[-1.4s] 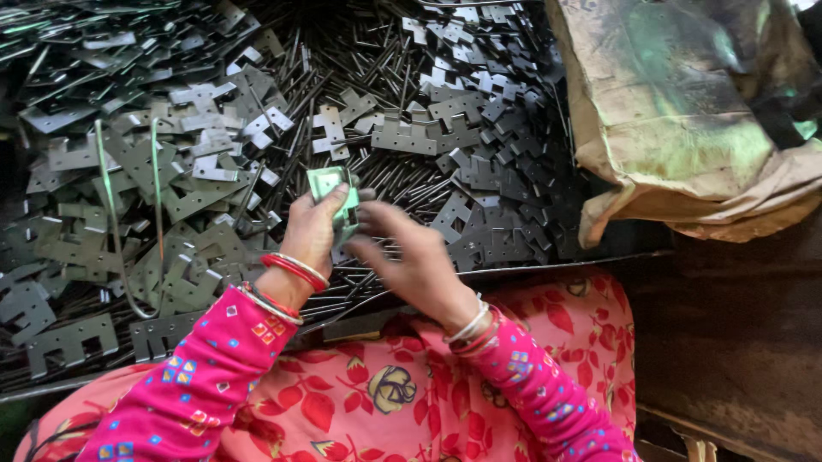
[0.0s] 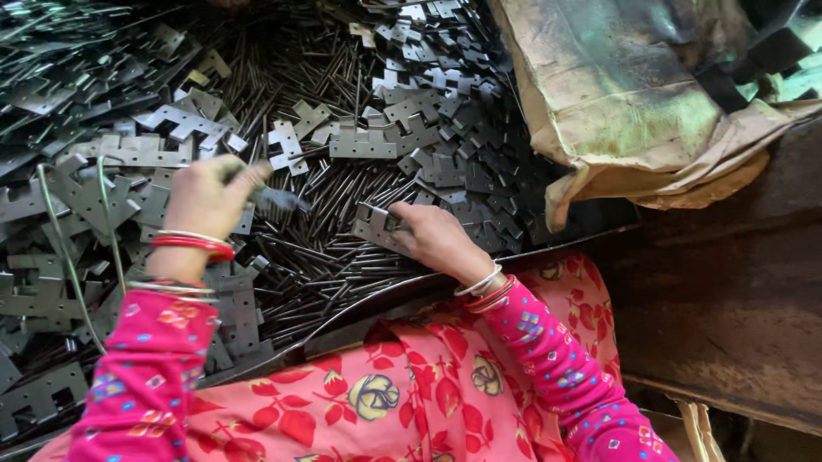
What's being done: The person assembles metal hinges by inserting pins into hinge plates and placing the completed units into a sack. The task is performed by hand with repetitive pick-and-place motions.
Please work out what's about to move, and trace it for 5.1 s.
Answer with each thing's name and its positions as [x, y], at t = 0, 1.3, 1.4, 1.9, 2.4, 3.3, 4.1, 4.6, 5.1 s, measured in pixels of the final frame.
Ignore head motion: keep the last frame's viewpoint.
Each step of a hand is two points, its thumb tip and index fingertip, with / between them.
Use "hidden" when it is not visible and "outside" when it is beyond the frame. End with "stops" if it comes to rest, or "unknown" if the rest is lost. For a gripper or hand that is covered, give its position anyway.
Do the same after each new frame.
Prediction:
steel hinge: [381, 227] [614, 39] [614, 39] [614, 39] hidden hidden hidden hidden hidden
large notched hinge plate: [276, 199] [261, 164] [292, 178] [368, 252] [249, 156] [334, 217] [629, 39] [615, 37] hidden
small notched hinge plate: [413, 215] [413, 215] [413, 215] [399, 229] [420, 190] [336, 233] hidden hidden hidden
large notched hinge plate: hidden hidden hidden hidden hidden hidden [246, 180] [258, 140] [301, 175]
left hand: [261, 175]/[247, 177] [275, 171]/[284, 150] [309, 193]/[315, 192] [354, 270]/[349, 256] [275, 153]/[280, 155] [326, 194]/[354, 205] [267, 191]/[244, 175] [233, 162]/[243, 125] [326, 201]/[326, 185]
right hand: [394, 239]/[394, 217] [532, 82]/[552, 68] [448, 164]/[445, 151] [398, 243]/[407, 216] [458, 189]/[448, 180] [354, 238]/[347, 218] [644, 42]/[660, 32] [423, 139]/[432, 117] [398, 165]/[412, 144]

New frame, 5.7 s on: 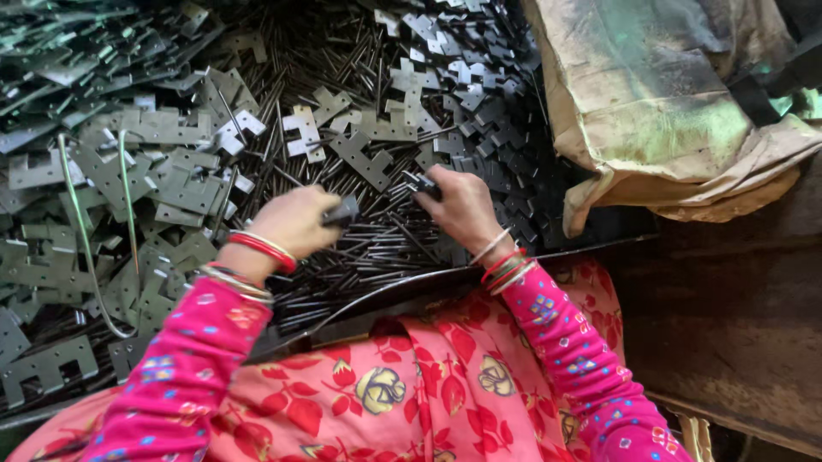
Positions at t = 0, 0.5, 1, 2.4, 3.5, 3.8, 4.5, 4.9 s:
large notched hinge plate: [340, 212] [324, 195] [331, 204] [654, 45] hidden hidden hidden hidden
large notched hinge plate: hidden hidden hidden [249, 107] [378, 238] [354, 205] [334, 220] [346, 210]
left hand: [337, 233]/[334, 218] [342, 181]/[360, 185] [334, 175]/[355, 172] [228, 126]/[242, 101] [368, 255]/[362, 239] [375, 221]/[360, 210] [312, 168]/[349, 180] [339, 168]/[362, 170]
right hand: [418, 193]/[429, 183] [393, 176]/[399, 164] [367, 218]/[363, 200] [676, 36]/[716, 26] [426, 179]/[432, 163] [430, 180]/[440, 171] [337, 185]/[351, 174] [366, 224]/[359, 214]

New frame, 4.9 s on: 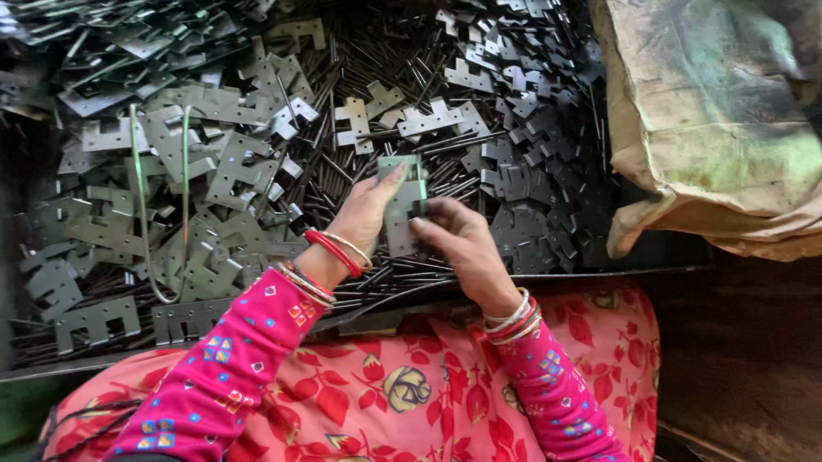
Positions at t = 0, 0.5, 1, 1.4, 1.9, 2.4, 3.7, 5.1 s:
large notched hinge plate: [402, 205] [412, 212] [563, 129] [746, 71] [763, 66] [763, 66] hidden hidden
large notched hinge plate: hidden hidden [322, 171] [324, 166] [328, 89] [392, 193] [404, 215] [612, 114]
small notched hinge plate: hidden hidden hidden hidden hidden [470, 214] hidden [457, 232]
left hand: [400, 165]/[419, 169] [278, 168]/[248, 141] [320, 184]/[291, 161] [312, 186]/[286, 164] [320, 98]/[330, 72] [376, 213]/[370, 192] [405, 168]/[428, 195] [336, 173]/[320, 157]
right hand: [419, 222]/[412, 211] [430, 224]/[427, 217] [587, 168]/[595, 157] [786, 65]/outside [486, 184]/[504, 168] [460, 223]/[472, 192] [426, 181]/[417, 179] [618, 157]/[633, 137]

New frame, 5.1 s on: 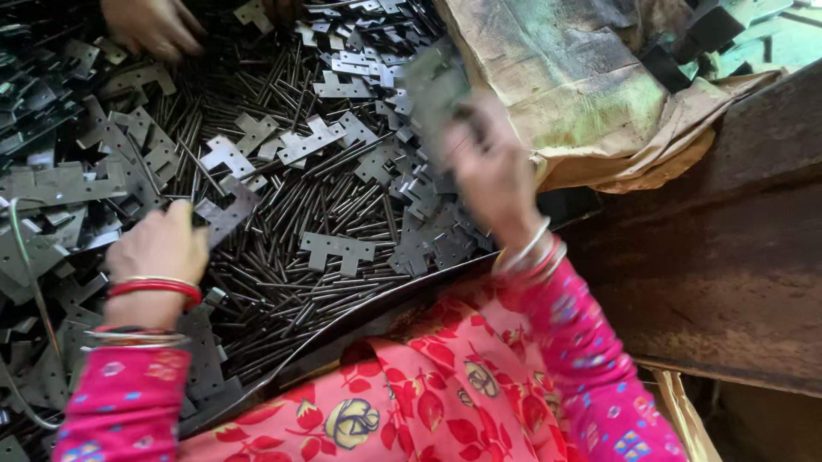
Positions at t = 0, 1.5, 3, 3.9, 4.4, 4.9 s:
large notched hinge plate: [229, 209] [219, 184] [298, 234] [525, 24] stops
large notched hinge plate: hidden hidden hidden [129, 198] [89, 144] [274, 234]
left hand: [206, 230]/[182, 219] [222, 207]/[206, 198] [171, 243]/[106, 233] [135, 197]/[116, 186] [103, 189]/[101, 132] [284, 248]/[277, 237]
right hand: [455, 133]/[460, 112] [350, 239]/[355, 237] [315, 246]/[308, 236] [461, 79]/[468, 74] [366, 183]/[372, 167] [358, 163]/[368, 154]

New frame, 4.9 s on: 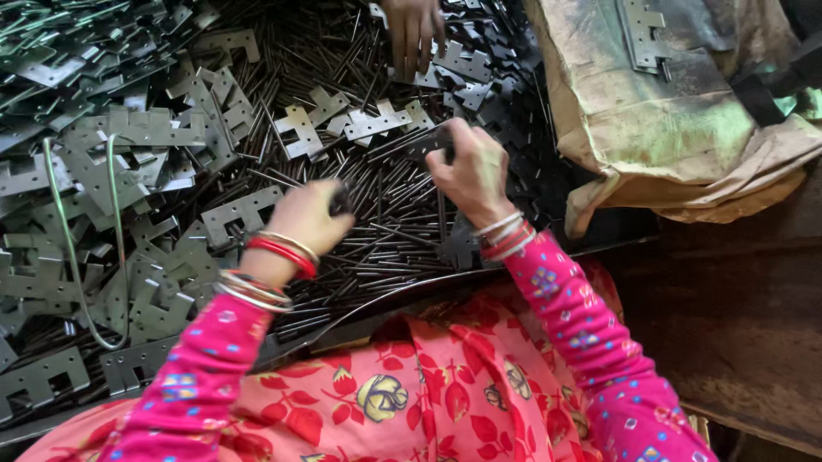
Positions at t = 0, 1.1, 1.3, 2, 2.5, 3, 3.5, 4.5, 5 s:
large notched hinge plate: [340, 199] [348, 206] [363, 204] [501, 77] [589, 56] [667, 37] hidden hidden hidden
large notched hinge plate: [242, 213] [242, 213] [242, 213] [271, 170] [249, 85] [333, 164] [387, 224] [361, 205] [365, 199]
left hand: [346, 214]/[341, 203] [342, 177]/[360, 177] [354, 176]/[376, 175] [259, 182]/[244, 169] [241, 108]/[254, 91] [352, 199]/[349, 194] [372, 244]/[365, 225] [366, 192]/[381, 189] [330, 171]/[318, 178]
right hand: [436, 145]/[448, 138] [377, 235]/[382, 212] [381, 226]/[378, 203] [523, 117]/[528, 105] [631, 44]/[651, 46] [466, 198]/[490, 177] [479, 171]/[496, 167] [390, 171]/[392, 152] [385, 208]/[378, 200]

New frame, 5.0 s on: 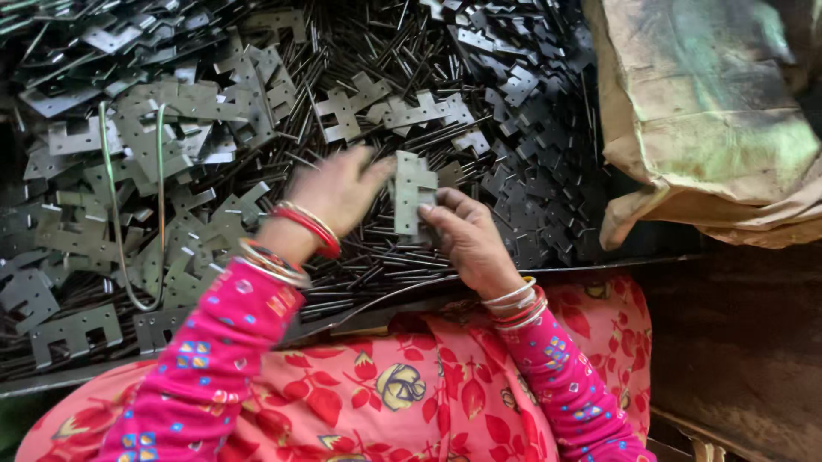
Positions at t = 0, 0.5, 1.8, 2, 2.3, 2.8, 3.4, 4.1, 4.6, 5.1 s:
large notched hinge plate: [414, 195] [438, 193] [744, 59] [744, 59] [744, 59] hidden hidden hidden hidden hidden
large notched hinge plate: hidden [289, 186] [365, 150] [348, 165] [362, 171] [315, 145] [364, 179] [409, 194] [526, 140] [744, 80]
small notched hinge plate: hidden hidden [431, 188] [480, 164] [465, 187] [457, 187] hidden hidden hidden hidden
left hand: [377, 166]/[364, 172] [295, 165]/[264, 153] [363, 173]/[357, 162] [336, 184]/[340, 167] [354, 180]/[353, 167] [341, 124]/[351, 131] [365, 159]/[390, 160] [274, 238]/[283, 224] [306, 267]/[276, 246] [360, 212]/[338, 143]
right hand: [426, 207]/[420, 199] [439, 205]/[435, 194] [441, 190]/[445, 181] [491, 156]/[485, 152] [472, 184]/[465, 173] [461, 187]/[454, 173] [427, 193]/[422, 177] [422, 208]/[419, 198] [537, 164]/[544, 155] [776, 75]/[805, 64]

